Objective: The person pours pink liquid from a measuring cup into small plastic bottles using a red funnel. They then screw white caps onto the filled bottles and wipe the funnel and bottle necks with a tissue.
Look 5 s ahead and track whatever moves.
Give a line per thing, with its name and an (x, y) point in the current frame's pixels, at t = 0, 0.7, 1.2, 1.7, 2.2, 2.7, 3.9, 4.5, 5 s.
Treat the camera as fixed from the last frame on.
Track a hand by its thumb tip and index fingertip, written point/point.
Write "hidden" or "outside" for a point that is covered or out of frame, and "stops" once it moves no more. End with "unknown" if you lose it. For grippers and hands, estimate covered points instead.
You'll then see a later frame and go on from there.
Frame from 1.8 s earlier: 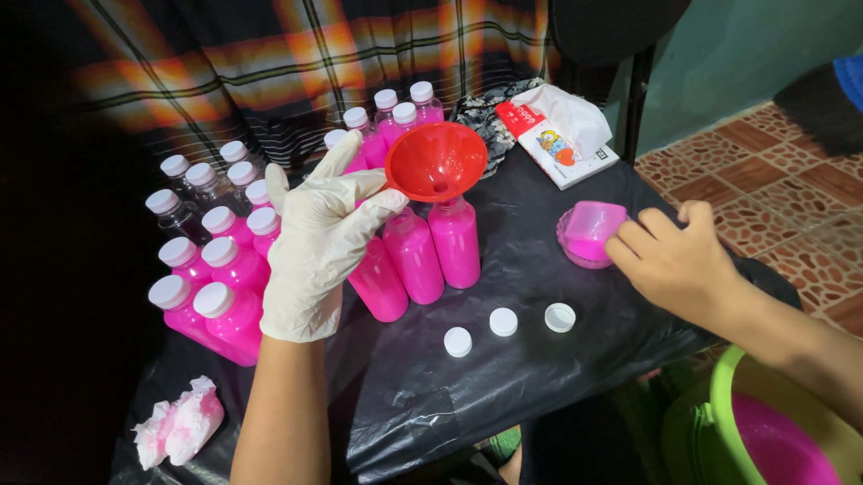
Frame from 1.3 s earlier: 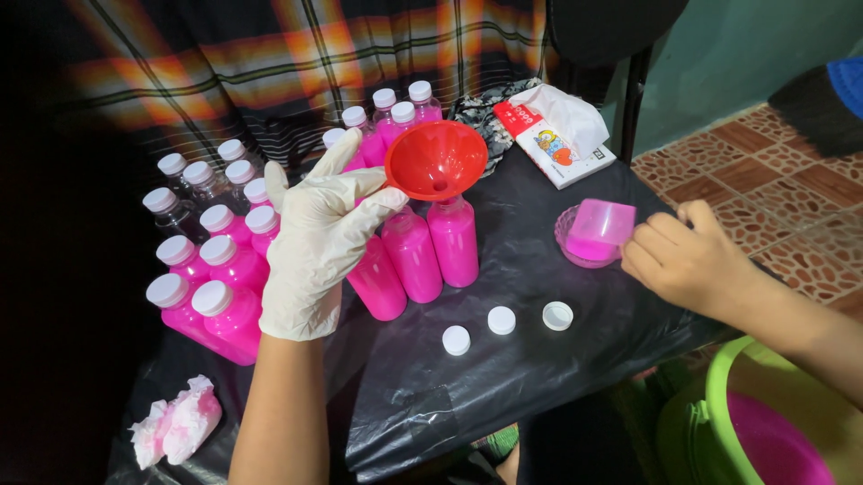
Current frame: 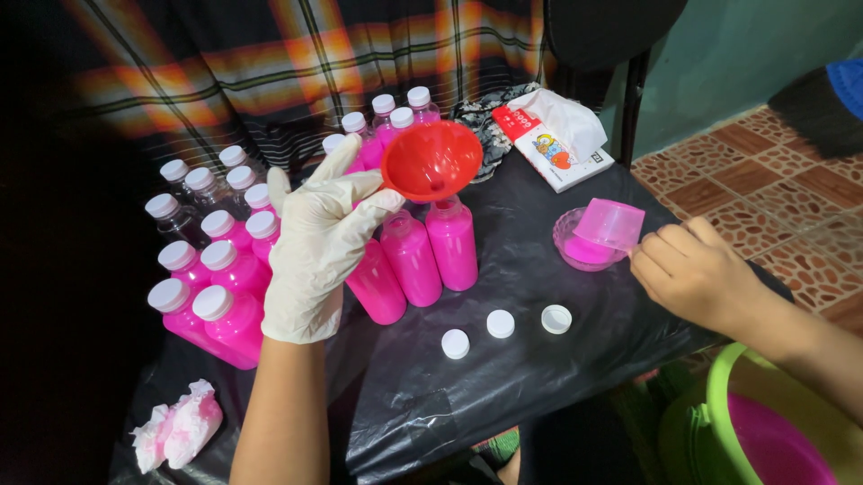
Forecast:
red plastic funnel: (431, 162) (430, 160) (431, 159) (430, 160) (429, 157) (428, 161) (424, 159) (583, 148) (595, 200)
translucent measuring cup: (608, 226) (614, 212) (614, 211) (614, 211) (615, 210) (614, 210) (613, 208) (614, 211) (601, 236)
left hand: (406, 198)/(407, 195) (402, 197)/(406, 198) (405, 203)/(409, 185) (405, 200)/(409, 200) (400, 199)/(409, 187) (399, 202)/(407, 195) (394, 196)/(398, 211) (546, 206)/(548, 173) (581, 236)/(569, 215)
right hand: (636, 247)/(637, 250) (638, 236)/(643, 243) (638, 236)/(643, 242) (638, 235)/(644, 243) (637, 236)/(643, 242) (636, 236)/(642, 243) (636, 234)/(641, 243) (652, 223)/(653, 229) (631, 230)/(623, 238)

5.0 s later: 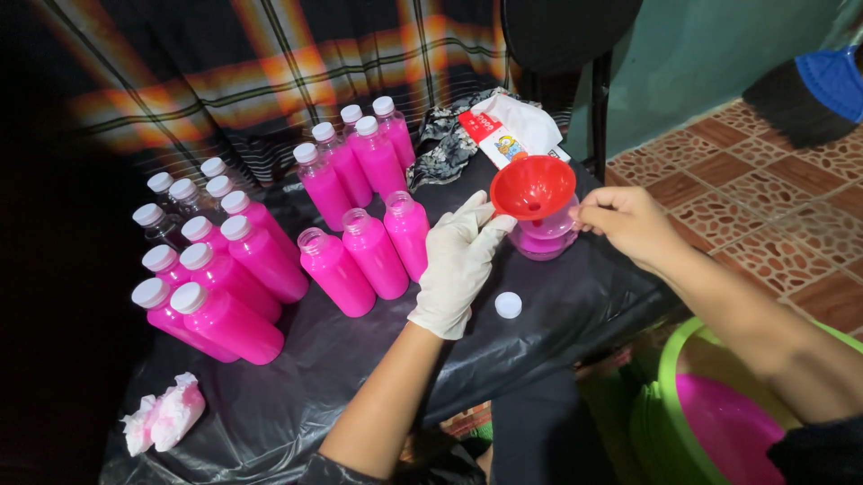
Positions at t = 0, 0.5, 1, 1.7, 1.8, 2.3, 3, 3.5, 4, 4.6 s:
red plastic funnel: (533, 187) (549, 201) (537, 215) (539, 227) stops
translucent measuring cup: (550, 222) (550, 235) (548, 228) (566, 209) (572, 217) (576, 231) (576, 231) hidden hidden hidden
left hand: (521, 220)/(511, 202) (535, 236)/(521, 208) (520, 252)/(516, 224) (526, 268)/(500, 219) (526, 265)/(498, 216) (511, 271)/(474, 216) (346, 481)/(386, 424) outside outside outside
right hand: (576, 215)/(569, 223) (575, 206)/(574, 217) (579, 217)/(572, 225) (571, 227)/(576, 231) (574, 226)/(577, 230) (657, 209)/(602, 218) (501, 292)/(459, 289) (182, 443)/(162, 435) (185, 423)/(186, 413) (186, 434)/(185, 430)

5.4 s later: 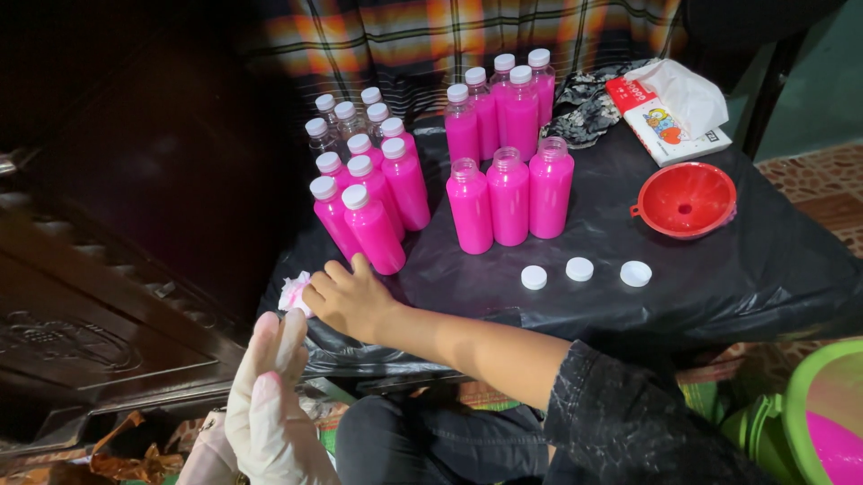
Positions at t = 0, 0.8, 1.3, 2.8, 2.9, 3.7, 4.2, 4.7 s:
white bottle cap: (534, 276) (534, 276) (534, 276) (537, 274) (529, 256) (474, 163) stops
left hand: (272, 380)/(267, 327) (300, 369)/(281, 308) (426, 254)/(391, 204) (491, 203)/(426, 151) (489, 203)/(429, 150) (512, 207)/(474, 166) (507, 207)/(469, 164) (517, 216)/(467, 162)
right hand: (317, 293)/(315, 289) (330, 291)/(329, 289) (536, 251)/(528, 242) (551, 282)/(528, 272) (544, 265)/(522, 250) (488, 173)/(465, 170) (482, 179)/(465, 169) (490, 176)/(457, 166)

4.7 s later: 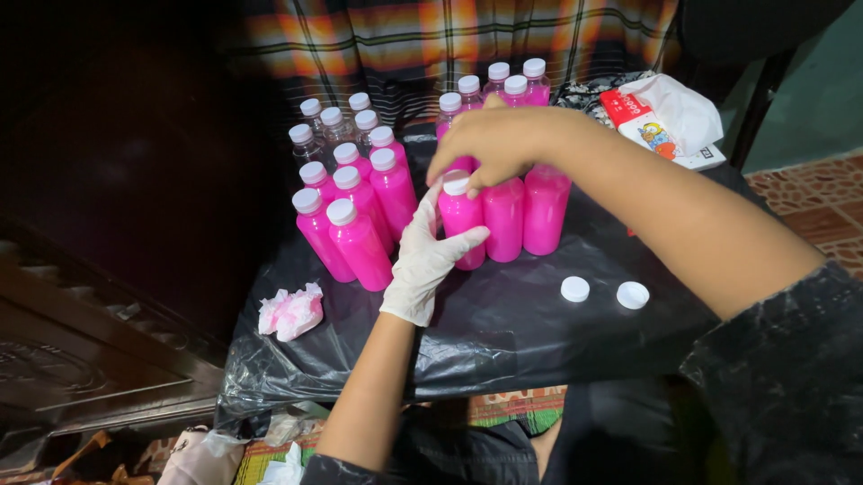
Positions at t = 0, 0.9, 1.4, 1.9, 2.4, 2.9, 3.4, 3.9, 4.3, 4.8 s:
white bottle cap: (456, 183) (455, 184) (456, 186) (454, 189) (448, 180) (424, 142) (416, 143) stops
white bottle cap: (574, 288) (574, 288) (574, 288) (574, 288) (574, 288) (574, 288) (574, 288) (574, 288) (573, 296) (552, 265)
plastic bottle of pink liquid: (462, 224) (464, 224) (465, 224) (461, 228) (459, 219) (431, 185) (429, 185) stops
left hand: (500, 237)/(450, 178) (502, 231)/(461, 183) (498, 232)/(454, 185) (501, 235)/(458, 186) (488, 248)/(425, 191) (468, 275)/(414, 216) (479, 271)/(443, 219) (487, 252)/(448, 200) (517, 232)/(475, 166) (538, 229)/(508, 177)
right hand: (473, 194)/(439, 182) (463, 200)/(448, 180) (462, 204)/(447, 180) (465, 200)/(443, 185) (451, 191)/(452, 169) (426, 152)/(427, 135) (418, 147)/(416, 136) (441, 163)/(447, 150) (606, 329)/(564, 288) (559, 287)/(524, 264)

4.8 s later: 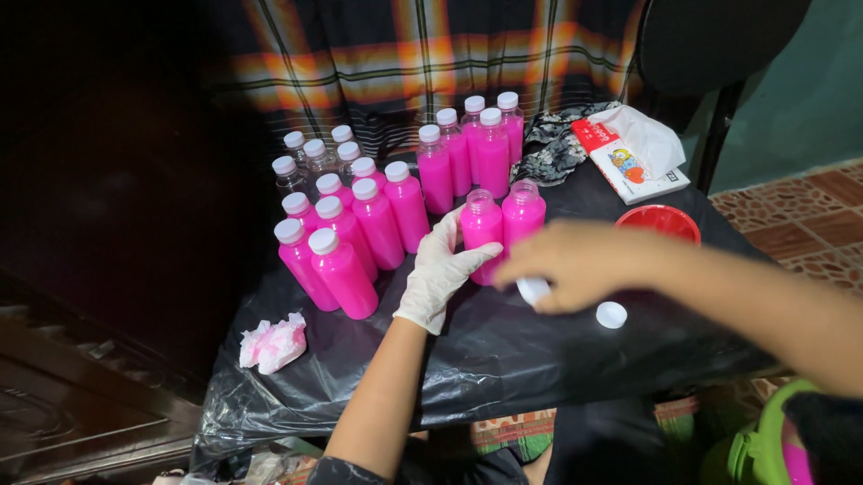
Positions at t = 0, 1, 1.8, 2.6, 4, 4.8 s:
white bottle cap: (533, 288) (481, 194) (479, 198) (475, 201) (405, 207) (405, 207)
white bottle cap: (611, 315) (611, 315) (611, 315) (611, 315) (538, 180) (531, 188)
plastic bottle of pink liquid: (481, 238) (483, 239) (484, 241) (482, 242) (416, 246) (416, 246)
left hand: (518, 253)/(488, 204) (517, 254)/(487, 206) (514, 254)/(485, 204) (509, 254)/(479, 204) (457, 244)/(380, 211) (557, 235)/(519, 193)
right hand: (540, 309)/(506, 288) (502, 214)/(460, 188) (485, 222)/(477, 196) (475, 215)/(478, 185) (537, 202)/(527, 174) (541, 197)/(510, 194)

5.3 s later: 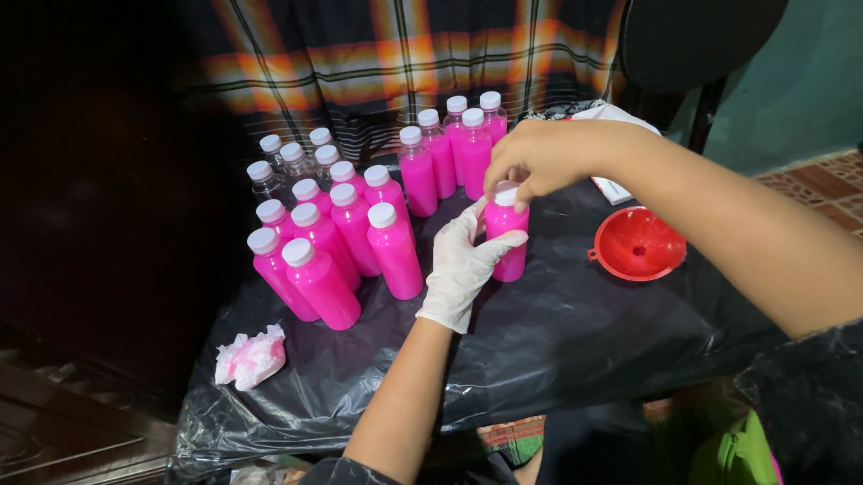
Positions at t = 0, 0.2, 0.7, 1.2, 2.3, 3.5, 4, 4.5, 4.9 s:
red plastic funnel: (639, 244) (639, 244) (639, 244) (639, 244) (639, 244) (639, 244) (632, 238) (633, 234) (638, 195)
white bottle cap: (508, 195) (506, 192) (506, 191) (504, 195) (478, 195) (470, 185) stops
plastic bottle of pink liquid: (507, 237) (506, 235) (506, 236) (505, 237) (482, 235) (477, 227) stops
red and white tissue pack: (612, 189) (612, 189) (612, 189) (612, 189) (608, 167) (688, 162) stops
clean white tissue sheet: (620, 117) (620, 117) (620, 117) (631, 144) (634, 107) outside (714, 270) (724, 277) (706, 254)
left hand: (533, 239)/(498, 196) (529, 240)/(496, 196) (533, 239)/(498, 194) (522, 245)/(495, 198) (500, 237)/(462, 193) (600, 304)/(544, 254) (619, 291)/(583, 245) (638, 265)/(598, 225) (635, 237)/(598, 188)
right hand: (519, 207)/(496, 201) (511, 210)/(499, 193) (506, 214)/(507, 192) (572, 122)/(591, 106) (639, 39)/(652, 37) outside (695, 213)/(698, 222) (704, 205)/(708, 220) (702, 169)/(705, 189)

